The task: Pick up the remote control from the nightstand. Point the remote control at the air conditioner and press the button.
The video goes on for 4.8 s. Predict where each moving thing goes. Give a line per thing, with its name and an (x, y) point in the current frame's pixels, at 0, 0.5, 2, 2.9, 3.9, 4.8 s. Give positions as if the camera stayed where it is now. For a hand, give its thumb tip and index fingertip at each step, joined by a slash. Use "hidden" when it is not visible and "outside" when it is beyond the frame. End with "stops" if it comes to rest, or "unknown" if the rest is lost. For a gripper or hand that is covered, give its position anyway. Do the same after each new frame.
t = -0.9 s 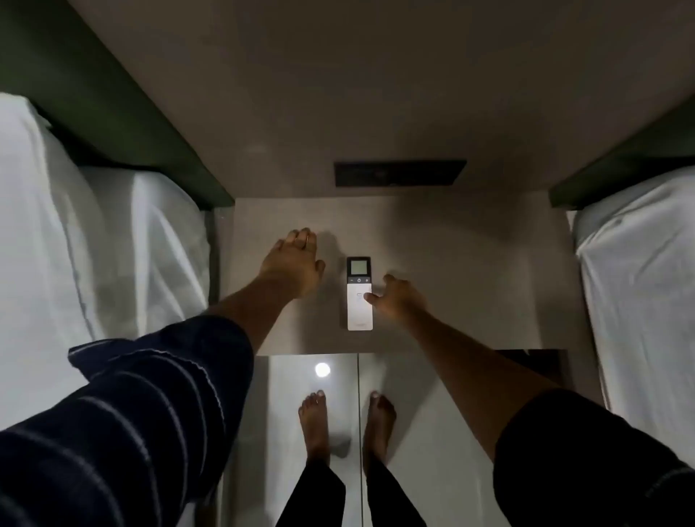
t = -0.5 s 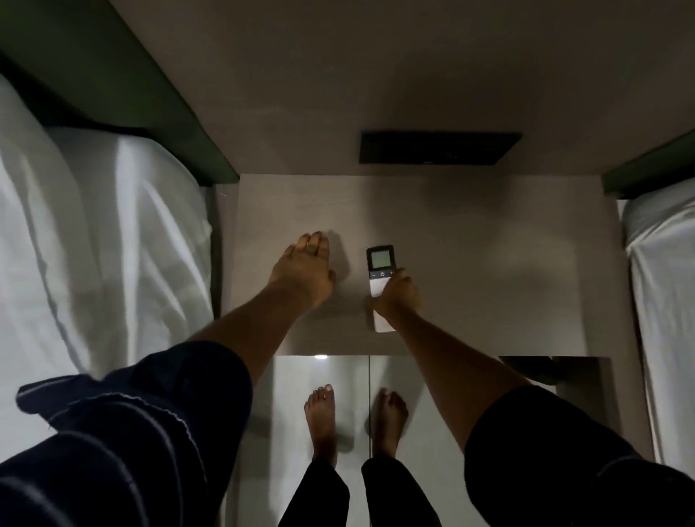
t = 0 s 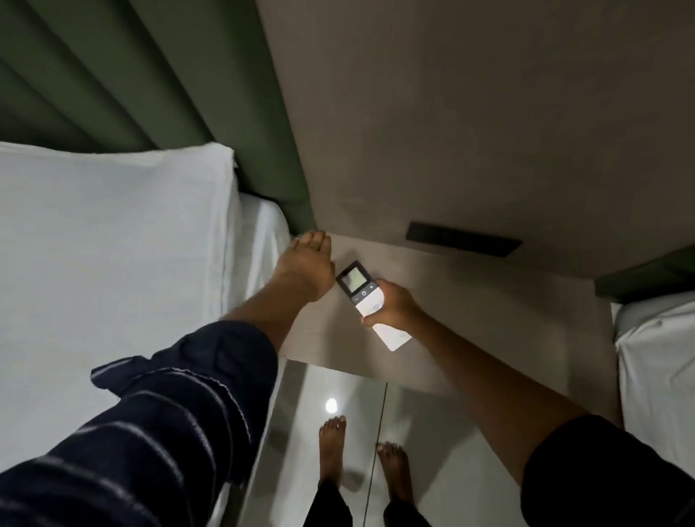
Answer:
white air conditioner remote control: (372, 305) outside hidden hidden hidden hidden
right hand: (363, 326)/(362, 298) outside unknown

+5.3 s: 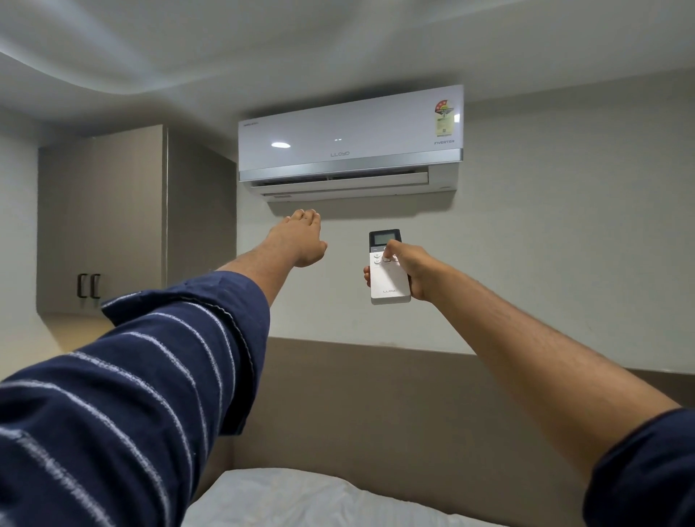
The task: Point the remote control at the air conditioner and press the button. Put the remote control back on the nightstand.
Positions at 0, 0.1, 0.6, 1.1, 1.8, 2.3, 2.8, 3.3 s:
white air conditioner remote control: (389, 267) (386, 269) (383, 269) (382, 266) (430, 321) outside hidden hidden
left hand: (321, 240)/(314, 211) (320, 242)/(313, 213) (316, 243)/(309, 213) (313, 240)/(306, 210) (372, 295)/(365, 264) (596, 438)/(577, 391) outside unknown
right hand: (386, 264)/(378, 264) (384, 265)/(378, 264) (383, 265)/(375, 264) (381, 263)/(372, 261) (429, 319)/(419, 316) outside unknown

